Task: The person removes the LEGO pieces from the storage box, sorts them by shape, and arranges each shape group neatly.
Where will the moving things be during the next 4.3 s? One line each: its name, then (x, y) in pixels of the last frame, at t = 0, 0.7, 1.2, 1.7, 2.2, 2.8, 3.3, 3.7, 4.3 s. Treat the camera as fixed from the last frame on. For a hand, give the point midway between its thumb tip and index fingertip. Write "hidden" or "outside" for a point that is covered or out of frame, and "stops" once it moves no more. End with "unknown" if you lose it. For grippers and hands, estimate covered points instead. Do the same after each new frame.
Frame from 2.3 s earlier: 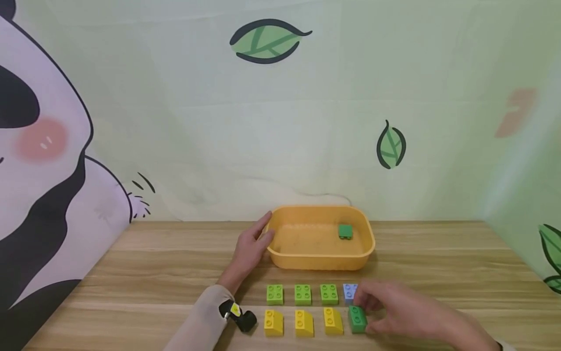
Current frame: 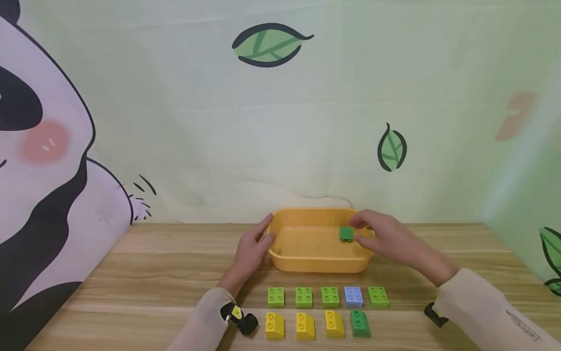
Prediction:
dark green sloped LEGO brick: (346, 234) (346, 233) (346, 234) (345, 236) (345, 235) (342, 225) (352, 226) (362, 243) (374, 274)
right hand: (342, 228) (335, 229) (335, 229) (334, 232) (334, 231) (333, 222) (343, 223) (351, 239) (361, 268)

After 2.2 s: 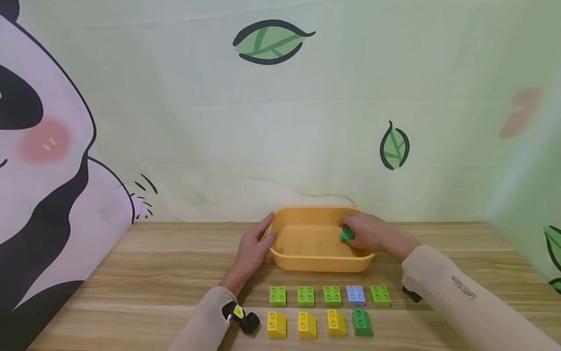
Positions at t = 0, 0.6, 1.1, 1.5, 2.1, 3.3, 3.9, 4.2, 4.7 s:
dark green sloped LEGO brick: (347, 234) (344, 224) (354, 225) (364, 242) (376, 273) (387, 304) (393, 326) stops
right hand: (336, 230) (334, 221) (345, 222) (353, 238) (363, 267) (376, 294) (383, 309) stops

